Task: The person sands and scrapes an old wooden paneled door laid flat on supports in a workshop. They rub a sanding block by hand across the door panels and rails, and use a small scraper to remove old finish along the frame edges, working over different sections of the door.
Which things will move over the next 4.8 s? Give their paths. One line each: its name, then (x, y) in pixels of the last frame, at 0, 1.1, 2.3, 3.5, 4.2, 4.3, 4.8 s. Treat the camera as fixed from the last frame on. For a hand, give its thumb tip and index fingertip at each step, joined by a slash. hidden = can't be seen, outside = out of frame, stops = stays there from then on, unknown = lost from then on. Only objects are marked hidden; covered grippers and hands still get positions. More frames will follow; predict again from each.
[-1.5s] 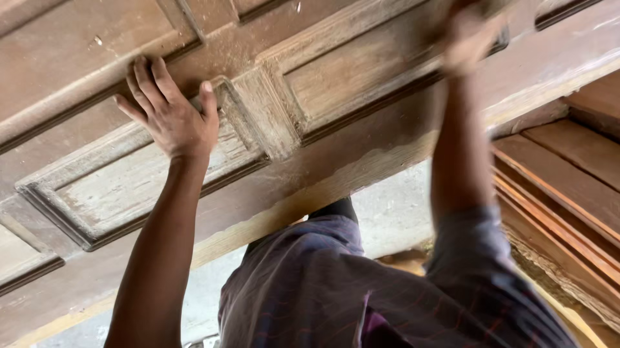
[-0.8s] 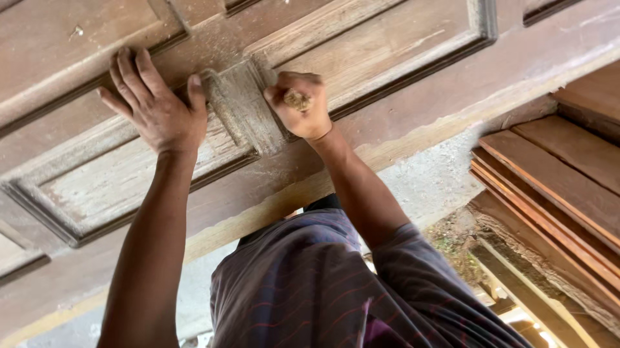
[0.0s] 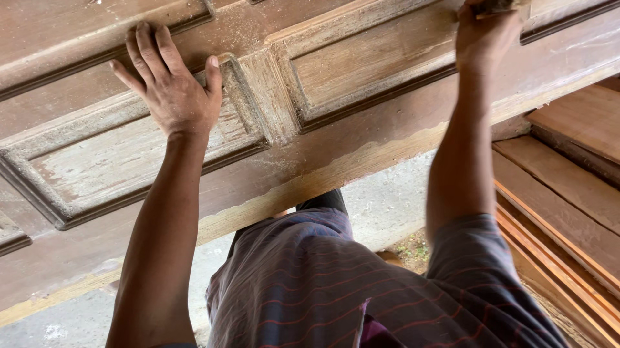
wooden-handled scraper: (496, 7) (399, 10) (456, 50) (433, 49) (482, 29) (415, 53) (500, 29)
right hand: (439, 16)/(447, 10) (381, 12)/(377, 20) (433, 36)/(437, 38) (408, 47)/(405, 48) (441, 27)/(436, 32) (397, 53)/(399, 51) (444, 28)/(456, 14)

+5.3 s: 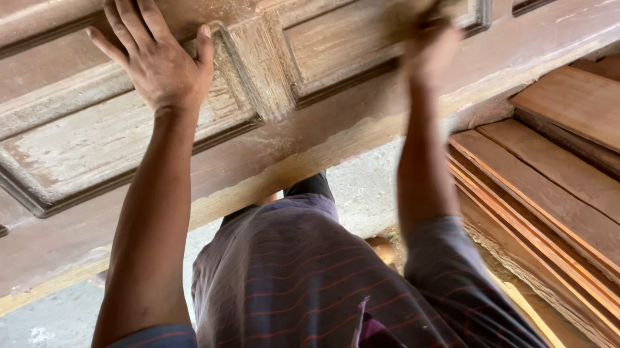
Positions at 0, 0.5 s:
wooden-handled scraper: (436, 13) (457, 96)
right hand: (413, 16)/(408, 22) (408, 94)/(410, 94)

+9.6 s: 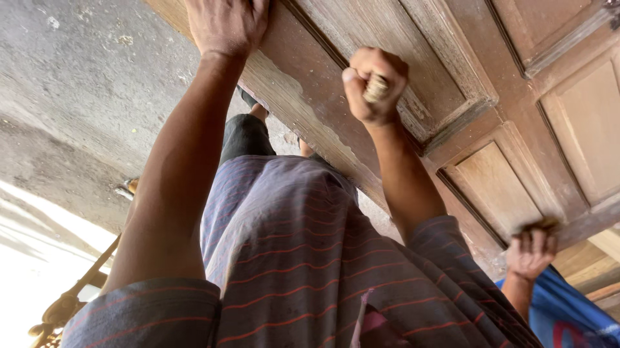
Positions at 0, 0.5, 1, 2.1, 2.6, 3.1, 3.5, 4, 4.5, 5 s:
wooden-handled scraper: (376, 87) (413, 117) (485, 188) (370, 274) (404, 217) (400, 186) (379, 201) (438, 159) (417, 115) (438, 139)
right hand: (366, 77)/(374, 88) (401, 102)/(406, 108) (472, 166)/(482, 179) (388, 246)/(381, 259) (388, 203)/(400, 206) (394, 176)/(402, 175) (388, 178)/(395, 182) (432, 135)/(430, 135) (438, 119)/(430, 108) (454, 120)/(434, 115)

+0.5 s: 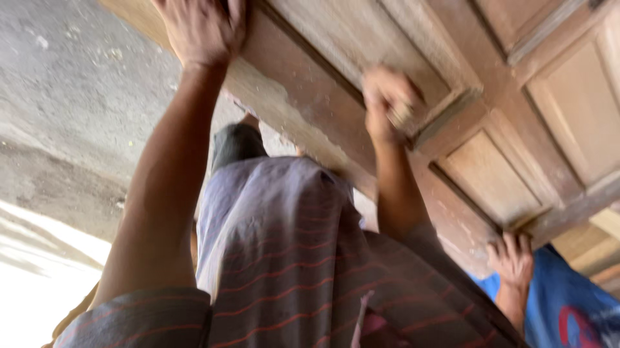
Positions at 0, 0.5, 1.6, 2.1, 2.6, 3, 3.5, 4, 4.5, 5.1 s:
wooden-handled scraper: (400, 112) (477, 179) (368, 273) (398, 213) (393, 182) (374, 198) (429, 152) (404, 110) (427, 133) (401, 120)
right hand: (387, 98)/(392, 104) (463, 157)/(474, 169) (383, 243)/(377, 257) (381, 200)/(393, 203) (386, 172)/(394, 171) (382, 174)/(389, 178) (422, 128)/(420, 129) (425, 112)/(416, 101) (441, 112)/(421, 109) (427, 128)/(422, 119)

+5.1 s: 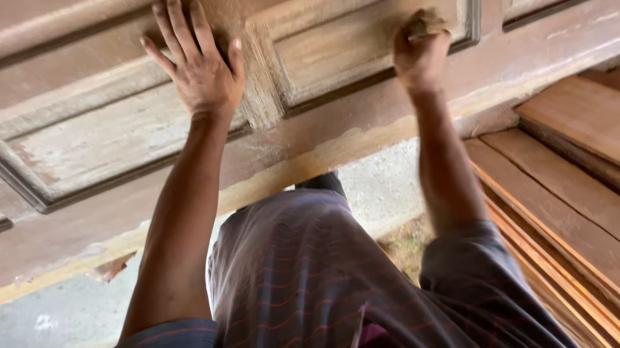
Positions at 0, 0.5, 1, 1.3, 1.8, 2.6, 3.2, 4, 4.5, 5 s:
wooden-handled scraper: (424, 27) (462, 8) (406, 33) (347, 75) (443, 32) (443, 4) outside outside outside outside
right hand: (451, 2)/(439, 5) outside (398, 29)/(393, 19) (348, 59)/(349, 63) (427, 27)/(401, 41) outside/(422, 3) outside outside outside unknown

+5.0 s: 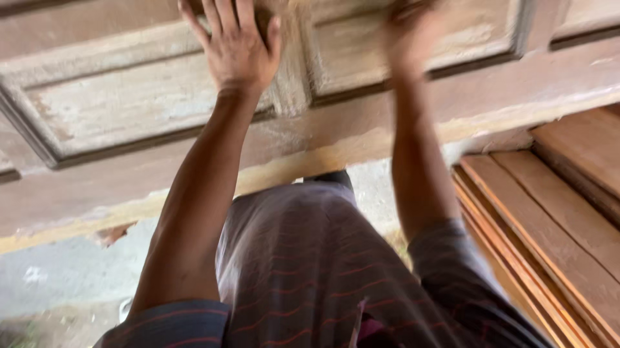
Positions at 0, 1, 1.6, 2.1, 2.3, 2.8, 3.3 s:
wooden-handled scraper: outside outside (397, 23) (475, 140) (483, 156) (583, 85) (570, 59)
left hand: (277, 13)/outside (270, 15)/outside (271, 11)/outside (256, 9)/outside (298, 57)/(304, 33) (388, 87)/(351, 47) (360, 125)/(352, 139)

